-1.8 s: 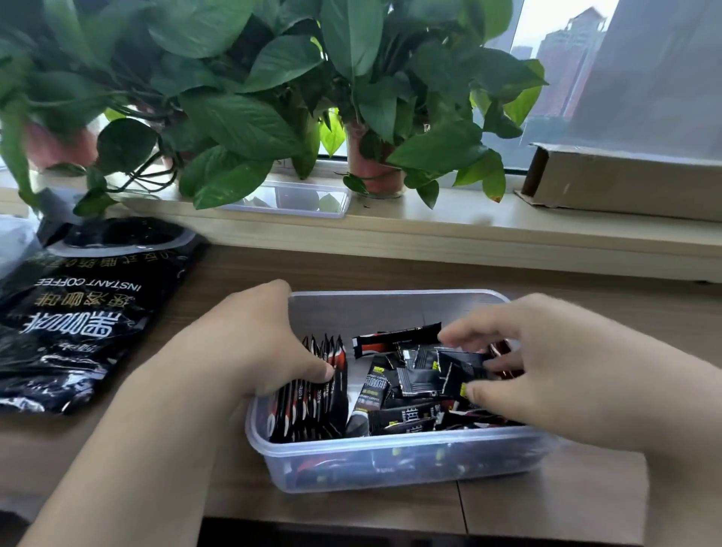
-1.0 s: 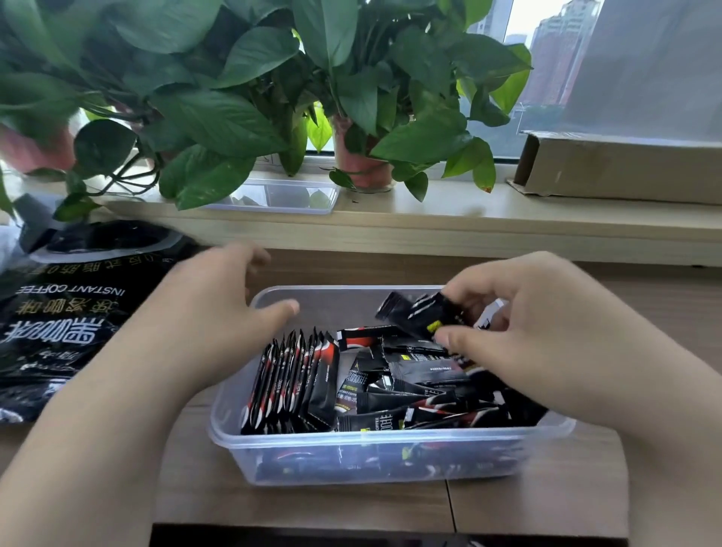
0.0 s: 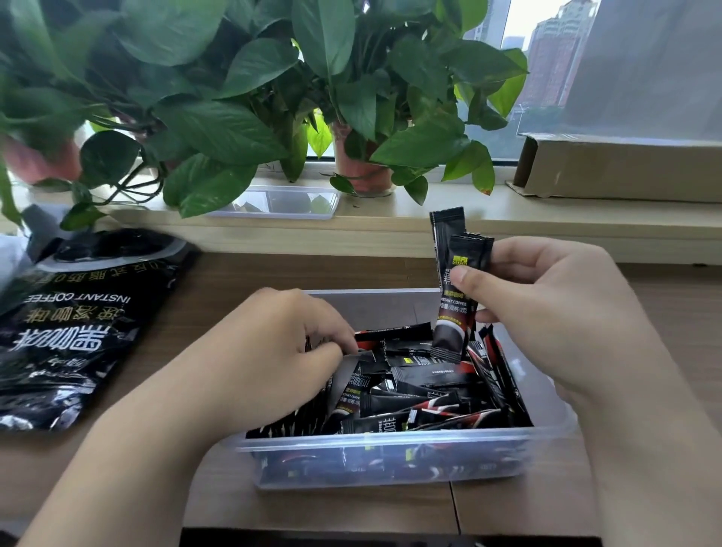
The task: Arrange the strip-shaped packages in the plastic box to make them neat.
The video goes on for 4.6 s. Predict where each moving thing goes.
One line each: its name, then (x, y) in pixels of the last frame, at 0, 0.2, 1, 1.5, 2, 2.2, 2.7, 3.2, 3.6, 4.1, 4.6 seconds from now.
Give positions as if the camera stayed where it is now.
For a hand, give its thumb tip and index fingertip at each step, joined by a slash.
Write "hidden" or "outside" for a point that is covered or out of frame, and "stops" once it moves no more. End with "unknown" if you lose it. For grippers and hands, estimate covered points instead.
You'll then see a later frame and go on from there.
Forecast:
bunch of black coffee sachets: (457, 288) (438, 276) (399, 290) (381, 305) (380, 266) (369, 268) (347, 293) (326, 305) (216, 277) (234, 293) (238, 296)
black coffee sachet: hidden hidden hidden hidden hidden hidden hidden hidden (373, 311) (338, 364) (327, 372)
left hand: (328, 346)/(360, 360) (366, 292)/(375, 288) (397, 323)/(398, 242) (430, 349)/(412, 264) (416, 289)/(371, 229) (421, 279)/(411, 240) (374, 277)/(377, 290) (351, 295)/(356, 304) (245, 258)/(249, 280) (253, 274)/(267, 288) (260, 287)/(269, 294)
right hand: (449, 268)/(455, 272) (434, 267)/(438, 270) (394, 281)/(416, 233) (398, 270)/(401, 270) (407, 266)/(393, 273) (387, 274)/(357, 283) (368, 290)/(358, 289) (348, 303)/(327, 304) (377, 306)/(374, 313) (329, 349)/(335, 351) (322, 381)/(324, 359)

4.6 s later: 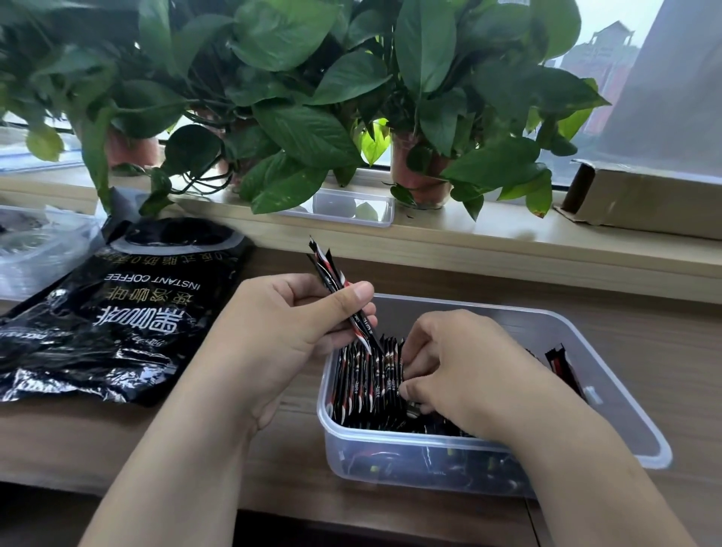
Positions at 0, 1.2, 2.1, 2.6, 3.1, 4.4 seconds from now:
bunch of black coffee sachets: (344, 297) (461, 325) (417, 368) (411, 363) (410, 383) (412, 389)
left hand: (373, 291)/(367, 298) (377, 319)/(431, 317) (393, 367)/(435, 385) (396, 366)/(424, 389) (396, 365)/(447, 383) (412, 367)/(453, 389)
right hand: (398, 386)/(401, 365) (459, 328)/(458, 338) (429, 369)/(442, 380) (390, 380)/(429, 389) (403, 395)/(409, 383) (419, 396)/(411, 366)

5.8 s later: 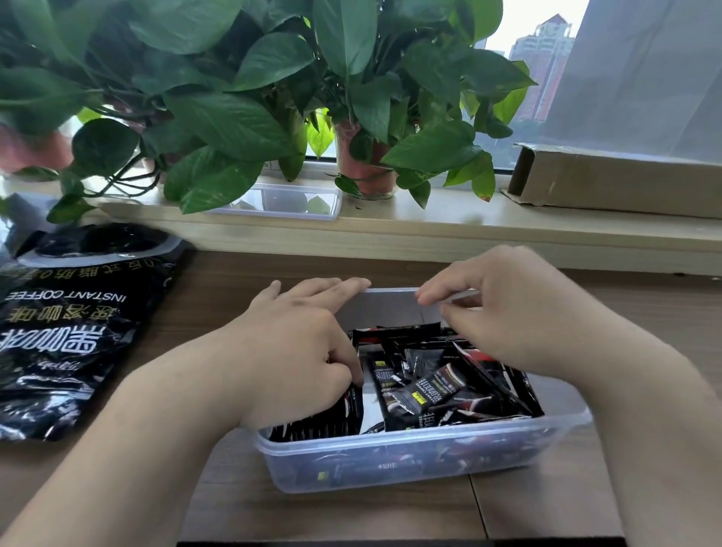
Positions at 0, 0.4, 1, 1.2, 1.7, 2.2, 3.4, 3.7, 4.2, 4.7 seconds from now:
bunch of black and red coffee sachets: (412, 336) (409, 347) (420, 312) (434, 294) (481, 247) (470, 247) (482, 261) (408, 286) (395, 297) (438, 267)
left hand: (347, 364)/(385, 384) (347, 363)/(385, 383) (350, 364)/(392, 382) (352, 360)/(396, 378) (357, 331)/(401, 326) (441, 331)/(433, 338) (434, 278)/(397, 291) (388, 257)/(372, 277) (323, 226)/(321, 249) (480, 271)/(424, 297)
right hand: (444, 301)/(412, 303) (424, 349)/(425, 353) (435, 314)/(424, 321) (453, 297)/(441, 305) (466, 241)/(458, 221) (463, 234)/(458, 227) (474, 268)/(468, 266) (424, 307)/(418, 329) (434, 317)/(419, 309) (431, 275)/(438, 264)

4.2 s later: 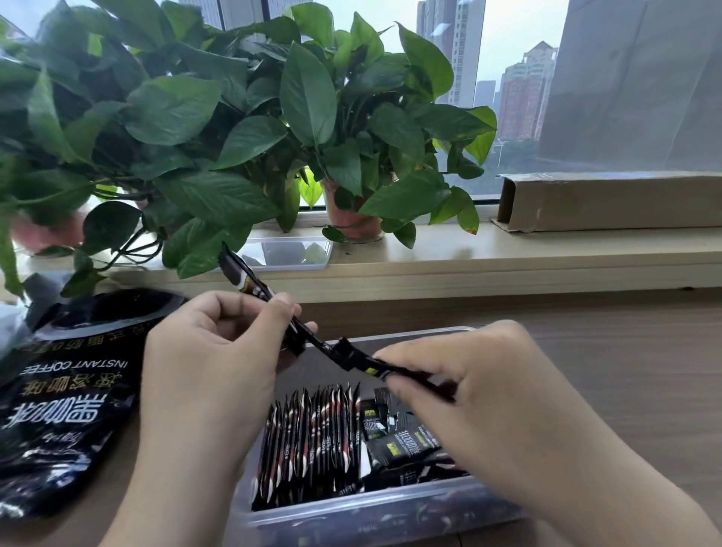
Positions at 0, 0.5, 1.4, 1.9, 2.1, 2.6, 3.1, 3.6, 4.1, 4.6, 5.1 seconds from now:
bunch of black and red coffee sachets: (352, 356) (384, 327) (359, 343) (357, 354) (354, 338) (333, 343) (299, 313) (297, 325) (351, 375) (337, 359) (347, 374)
left hand: (288, 290)/(283, 314) (424, 328)/(382, 353) (349, 297)/(339, 279) (341, 299)/(329, 277) (325, 296)/(335, 292) (322, 288)/(307, 278) (338, 295)/(363, 310) (314, 301)/(320, 322) (366, 377)/(369, 412) (354, 360)/(343, 386) (361, 377)/(352, 402)
right hand: (394, 372)/(382, 363) (389, 330)/(392, 320) (388, 367)/(345, 314) (364, 383)/(350, 291) (363, 368)/(359, 282) (349, 374)/(354, 354) (370, 352)/(362, 309) (401, 375)/(374, 390) (406, 404)/(356, 439) (385, 408)/(362, 432) (381, 417)/(343, 445)

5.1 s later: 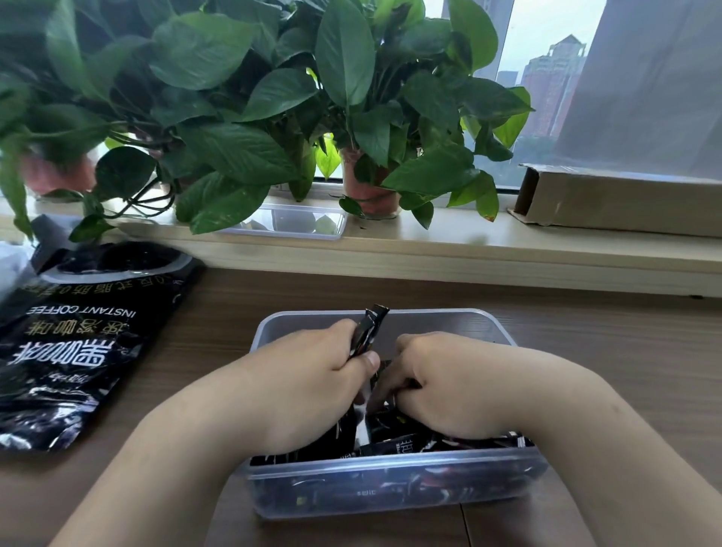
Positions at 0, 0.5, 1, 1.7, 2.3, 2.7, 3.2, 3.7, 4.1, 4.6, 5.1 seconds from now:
bunch of black and red coffee sachets: (363, 342) (356, 332) (350, 324) (338, 319) (323, 301) (332, 308) (338, 320) (352, 334) (338, 322) (334, 318) (323, 300)
black coffee sachet with yellow label: hidden (378, 406) (369, 381) (359, 384) (378, 351) (373, 342) (372, 351) (361, 385) (352, 380) (352, 375) (343, 395)
left hand: (378, 345)/(366, 370) (373, 334)/(361, 359) (369, 326)/(352, 352) (356, 321)/(349, 344) (344, 297)/(339, 322) (350, 306)/(350, 328) (355, 323)/(346, 348) (362, 338)/(358, 361) (354, 324)/(343, 351) (353, 318)/(346, 344) (339, 297)/(337, 323)
right hand: (393, 387)/(352, 410) (396, 384)/(399, 401) (353, 412)/(402, 391) (357, 383)/(368, 382) (375, 344)/(379, 353) (377, 342)/(370, 355) (382, 347)/(387, 357) (349, 366)/(355, 360) (335, 407)/(382, 399) (349, 393)/(369, 392) (336, 387)/(351, 382)

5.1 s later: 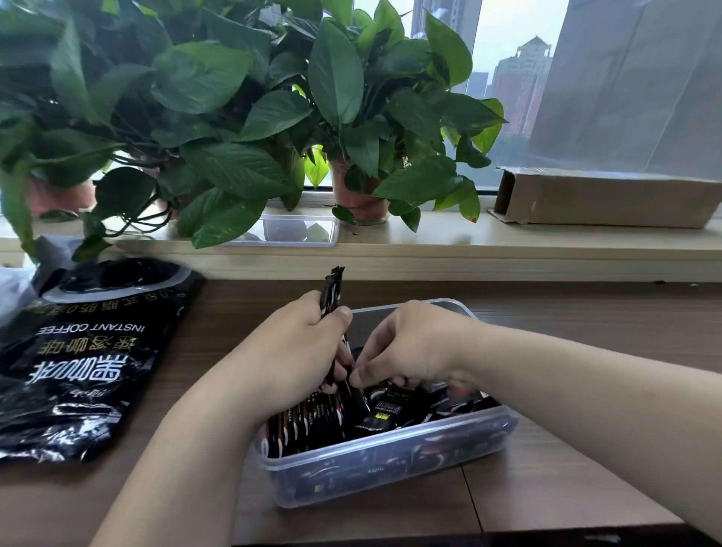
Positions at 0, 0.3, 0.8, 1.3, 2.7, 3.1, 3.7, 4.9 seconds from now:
bunch of black and red coffee sachets: (331, 305) (306, 287) (327, 329) (336, 336) (336, 337) (338, 336) (336, 336) (330, 334)
black coffee sachet with yellow label: (354, 389) (352, 373) hidden hidden hidden hidden hidden hidden
black and red coffee sachet: hidden hidden hidden hidden hidden (372, 359) (390, 335) (353, 381)
left hand: (345, 301)/(345, 324) (333, 282)/(335, 310) (348, 332)/(333, 356) (345, 341)/(338, 363) (350, 345)/(340, 371) (348, 344)/(339, 372) (345, 340)/(337, 367) (345, 335)/(324, 361)
right hand: (348, 382)/(361, 377) (352, 389)/(367, 379) (344, 389)/(348, 383) (356, 384)/(379, 384) (393, 371)/(368, 382) (402, 352)/(380, 367) (397, 333)/(403, 334) (341, 376)/(360, 385)

